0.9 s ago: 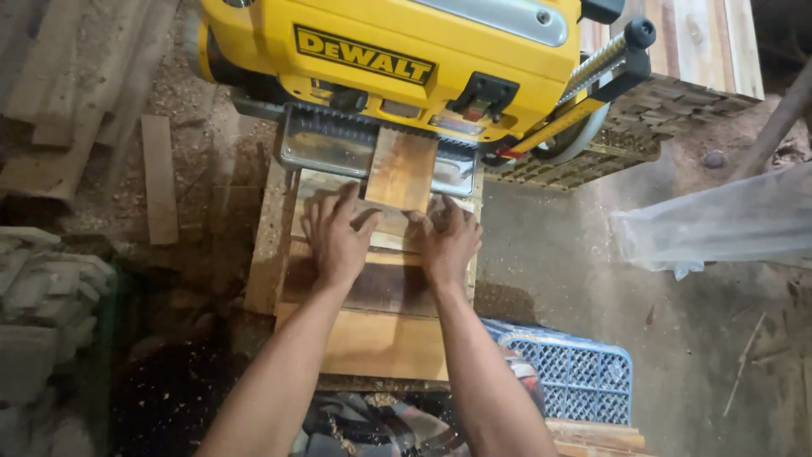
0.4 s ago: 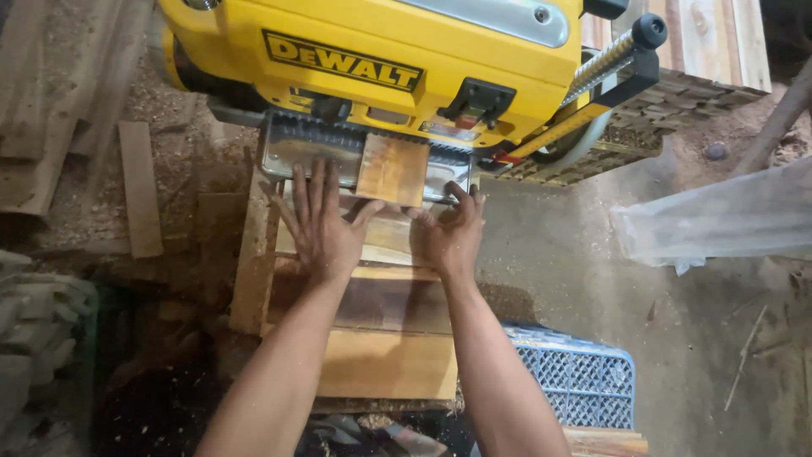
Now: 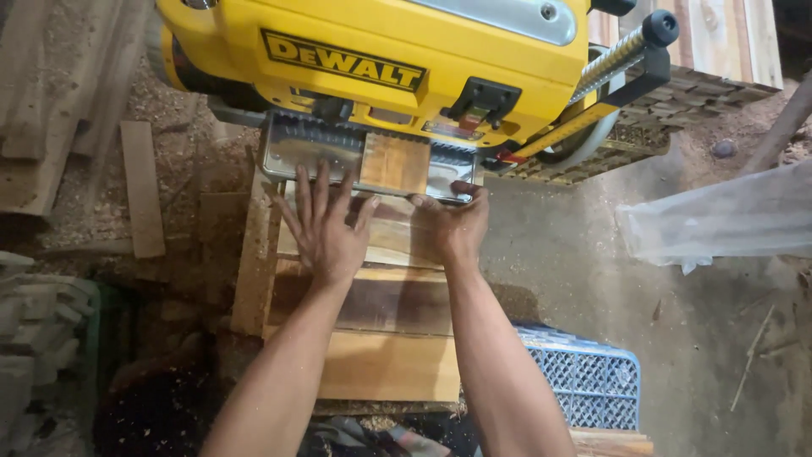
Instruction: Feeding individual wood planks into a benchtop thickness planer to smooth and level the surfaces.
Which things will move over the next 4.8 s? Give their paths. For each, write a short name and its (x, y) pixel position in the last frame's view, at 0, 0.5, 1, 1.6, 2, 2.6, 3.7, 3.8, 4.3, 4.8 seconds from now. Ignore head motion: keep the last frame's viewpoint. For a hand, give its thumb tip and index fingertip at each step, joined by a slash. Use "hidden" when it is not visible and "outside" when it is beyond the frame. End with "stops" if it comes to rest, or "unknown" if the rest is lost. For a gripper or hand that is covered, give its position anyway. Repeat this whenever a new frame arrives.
orange-brown wood plank: (396, 164) (394, 154) (393, 144) hidden hidden hidden hidden hidden hidden hidden
left hand: (382, 194)/(353, 171) (385, 198)/(368, 163) (395, 198)/(366, 145) (386, 243)/(355, 183) (387, 250)/(351, 194) (387, 247)/(353, 189) (387, 247)/(354, 192) (387, 247)/(354, 191) (385, 247)/(350, 186) (385, 245)/(349, 186)
right hand: (420, 196)/(457, 184) (417, 181)/(457, 181) (412, 164)/(451, 175) (407, 209)/(431, 180) (406, 232)/(433, 195) (406, 229)/(430, 192) stops

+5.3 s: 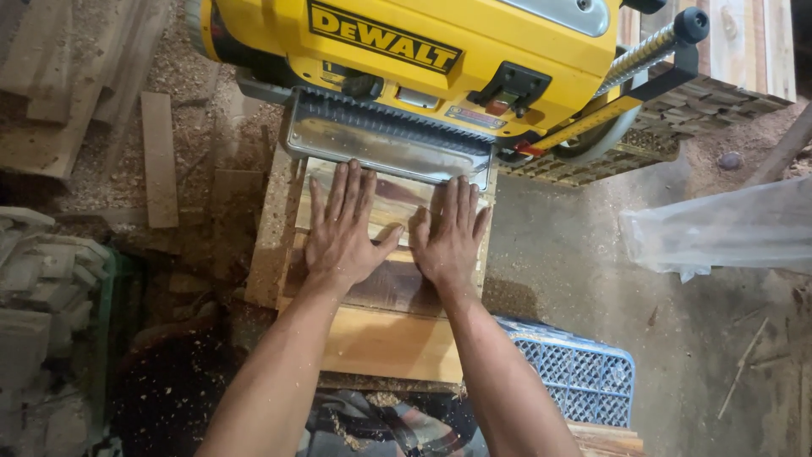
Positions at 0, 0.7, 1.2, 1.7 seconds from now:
left hand: (402, 230)/(371, 170) (327, 230)/(299, 188) (333, 259)/(302, 218) (494, 350)/(493, 294)
right hand: (422, 215)/(448, 180) (317, 146)/(363, 120) (423, 231)/(435, 196) (562, 358)/(567, 344)

